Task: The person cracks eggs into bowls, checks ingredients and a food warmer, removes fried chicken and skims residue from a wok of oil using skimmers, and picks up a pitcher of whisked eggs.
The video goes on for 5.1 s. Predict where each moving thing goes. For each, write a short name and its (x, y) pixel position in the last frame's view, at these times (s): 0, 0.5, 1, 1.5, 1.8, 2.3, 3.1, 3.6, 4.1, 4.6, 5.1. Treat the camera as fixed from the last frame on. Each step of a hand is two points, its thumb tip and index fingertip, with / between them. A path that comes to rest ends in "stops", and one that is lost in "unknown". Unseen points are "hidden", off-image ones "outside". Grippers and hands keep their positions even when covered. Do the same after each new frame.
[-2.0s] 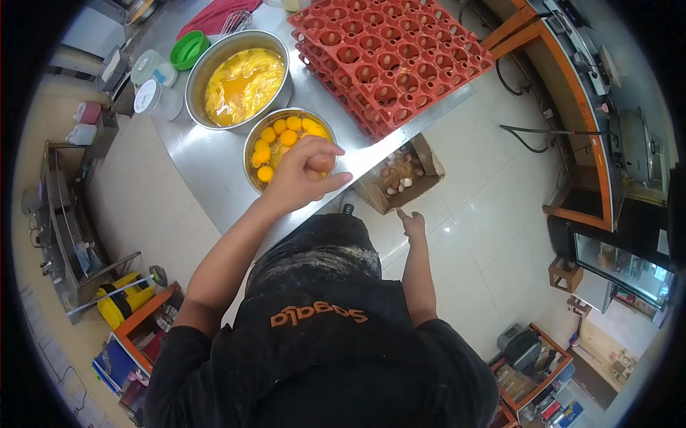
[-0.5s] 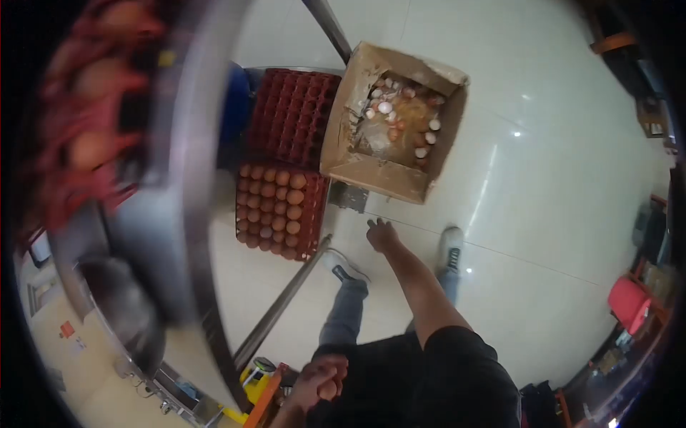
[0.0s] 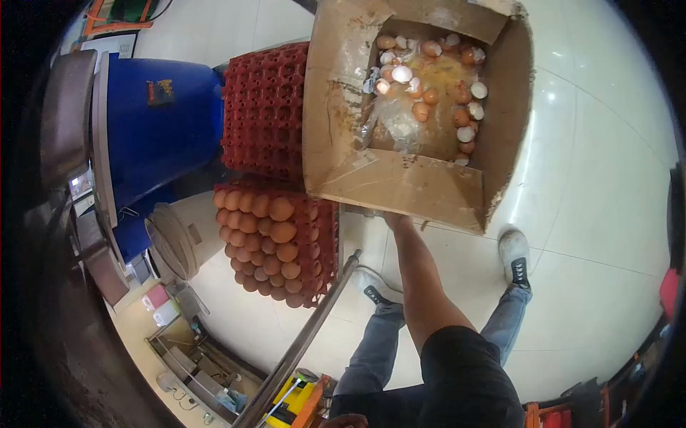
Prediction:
left hand: (354, 409)/(368, 404) outside unknown
right hand: (388, 200)/(390, 189) (400, 327)/(398, 300) unknown

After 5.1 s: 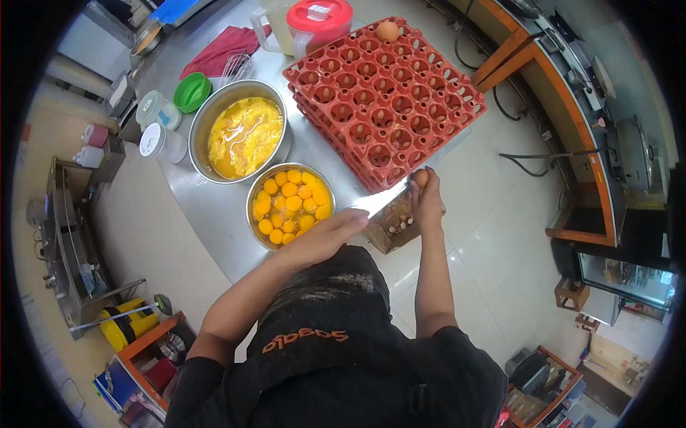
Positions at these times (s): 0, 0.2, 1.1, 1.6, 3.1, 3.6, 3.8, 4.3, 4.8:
brown egg: (421, 178) (409, 202) (285, 208) hidden hidden hidden hidden hidden hidden
brown egg: (388, 32) (388, 32) (388, 32) (388, 32) (414, 199) (304, 221) (287, 217) (277, 212) (285, 209)
left hand: (362, 220)/(366, 217) (345, 236)/(347, 208) (271, 222)/(275, 200) (296, 212)/(282, 173) (294, 215)/(291, 190) (298, 235)/(300, 207) (285, 235)/(285, 210) (275, 229)/(268, 205) (256, 231)/(260, 209)
right hand: (416, 181)/(429, 169) (401, 206)/(406, 193) (279, 223)/(275, 190) (432, 219)/(457, 205) (426, 190)/(415, 186) (300, 205)/(292, 213) (281, 212)/(279, 216) (261, 215)/(265, 222) (272, 225)/(274, 197)

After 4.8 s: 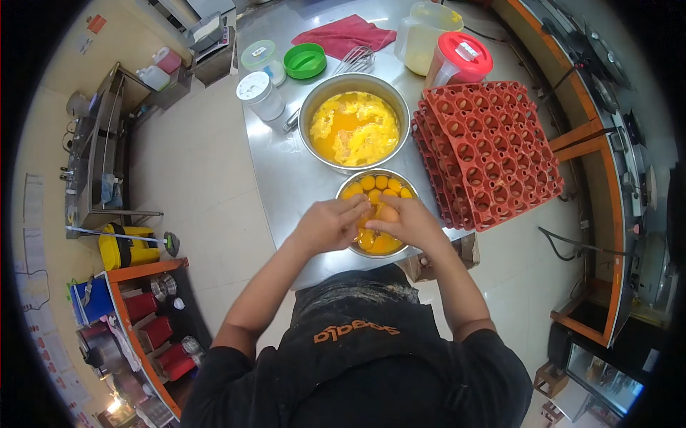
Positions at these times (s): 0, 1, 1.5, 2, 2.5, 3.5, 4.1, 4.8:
small steel bowl: (377, 212) (377, 213) (370, 221) (343, 222) (326, 155) (333, 95) (313, 156) (460, 364)
left hand: (353, 223)/(369, 205) (272, 184)/(271, 159) (201, 208)/(196, 192) (204, 216)/(204, 203) (197, 223)/(196, 207) (200, 243)/(199, 226) (198, 244)/(198, 229) (481, 378)/(496, 363)
right hand: (370, 224)/(376, 198) (388, 248)/(389, 232) (375, 258)/(376, 239) (357, 271)/(367, 245) (358, 199)/(369, 183) (371, 137)/(394, 98) (353, 202)/(390, 189) (516, 365)/(542, 359)

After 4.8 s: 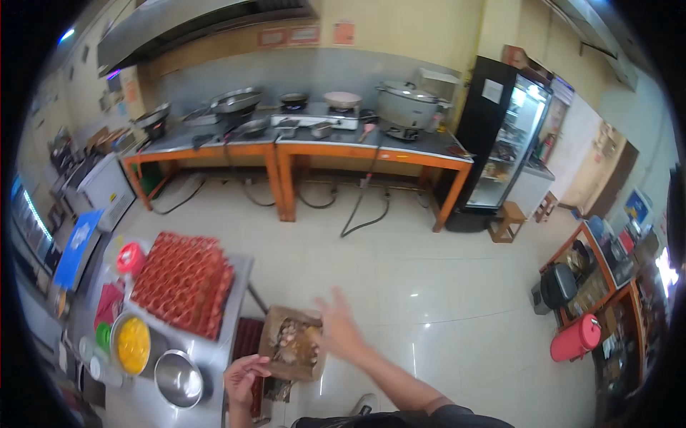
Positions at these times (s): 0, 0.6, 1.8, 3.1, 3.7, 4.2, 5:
left hand: (253, 375)/(255, 356) (329, 255)/(322, 254) (299, 113)/(299, 112) (307, 111)/(307, 110) (312, 123)/(312, 126) (316, 122)/(317, 125) (317, 104)/(316, 104)
right hand: (310, 330)/(320, 299) (446, 246)/(452, 248) (348, 99)/(343, 105) (332, 113)/(335, 120) (325, 108)/(325, 110) (322, 112)/(323, 112) (340, 97)/(336, 100)

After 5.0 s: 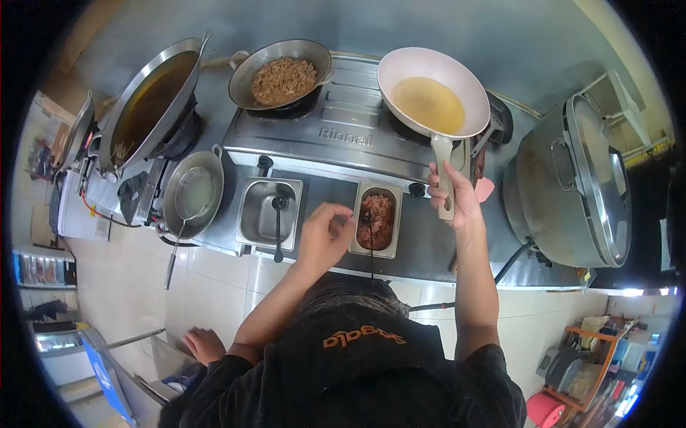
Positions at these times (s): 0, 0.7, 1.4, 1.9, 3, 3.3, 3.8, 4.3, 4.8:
pale pink frying pan: (433, 94) (465, 115) (473, 229) (469, 246) (449, 247) (436, 247) (432, 242) (424, 242) (421, 242)
black measuring spoon: (370, 234) (370, 234) (370, 234) (370, 234) (357, 243) (351, 246) (348, 244) (351, 242) (349, 238)
left hand: (352, 222)/(349, 215) (351, 281)/(346, 274) (322, 353)/(319, 348) (383, 298)/(360, 302) (338, 286)/(340, 292) (328, 286)/(333, 300) (324, 285)/(327, 299) (324, 280)/(328, 294) (322, 279)/(329, 292)
right hand: (450, 162)/(433, 166) (483, 225)/(474, 219) (461, 344)/(457, 336) (460, 354)/(456, 346) (446, 356)/(446, 344) (438, 356)/(439, 347) (434, 356)/(438, 344) (431, 358)/(434, 346) (430, 361)/(433, 347)

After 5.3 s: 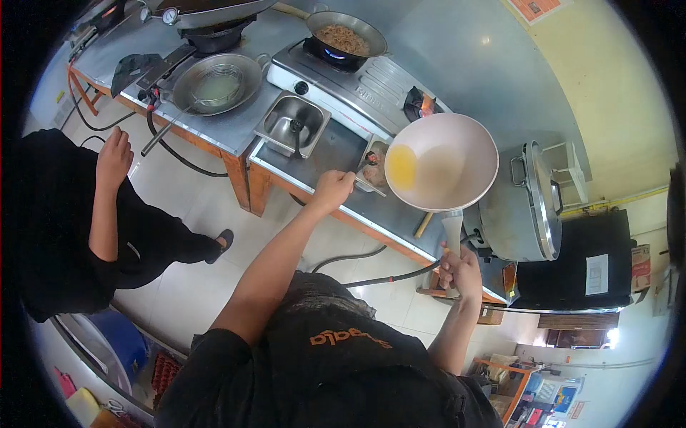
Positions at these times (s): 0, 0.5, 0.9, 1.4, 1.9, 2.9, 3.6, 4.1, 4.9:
pale pink frying pan: (442, 162) (439, 159) (453, 147) (455, 111) (451, 110) (449, 107) stops
steel container of chopped meat: (374, 166) (374, 166) (374, 166) (374, 166) (374, 166) (374, 166) (374, 166) (379, 166) (398, 165)
black measuring spoon: (366, 165) (366, 167) (369, 170) (380, 163) (395, 164) (411, 178) (390, 165) (374, 169) (402, 173)
left hand: (351, 175)/(348, 194) (354, 174)/(349, 189) (372, 179)/(360, 184) (382, 176)/(371, 182) (400, 170)/(384, 176) (407, 186)/(394, 189) (388, 186)/(379, 202) (361, 174)/(350, 177) (367, 200)/(358, 197)
right hand: (447, 254)/(443, 245) (448, 248)/(444, 243) (465, 228)/(458, 223) (465, 166)/(459, 162) (460, 157)/(454, 154) (452, 148)/(448, 146) (452, 171)/(432, 169) (396, 186)/(391, 183) (418, 185)/(417, 183)

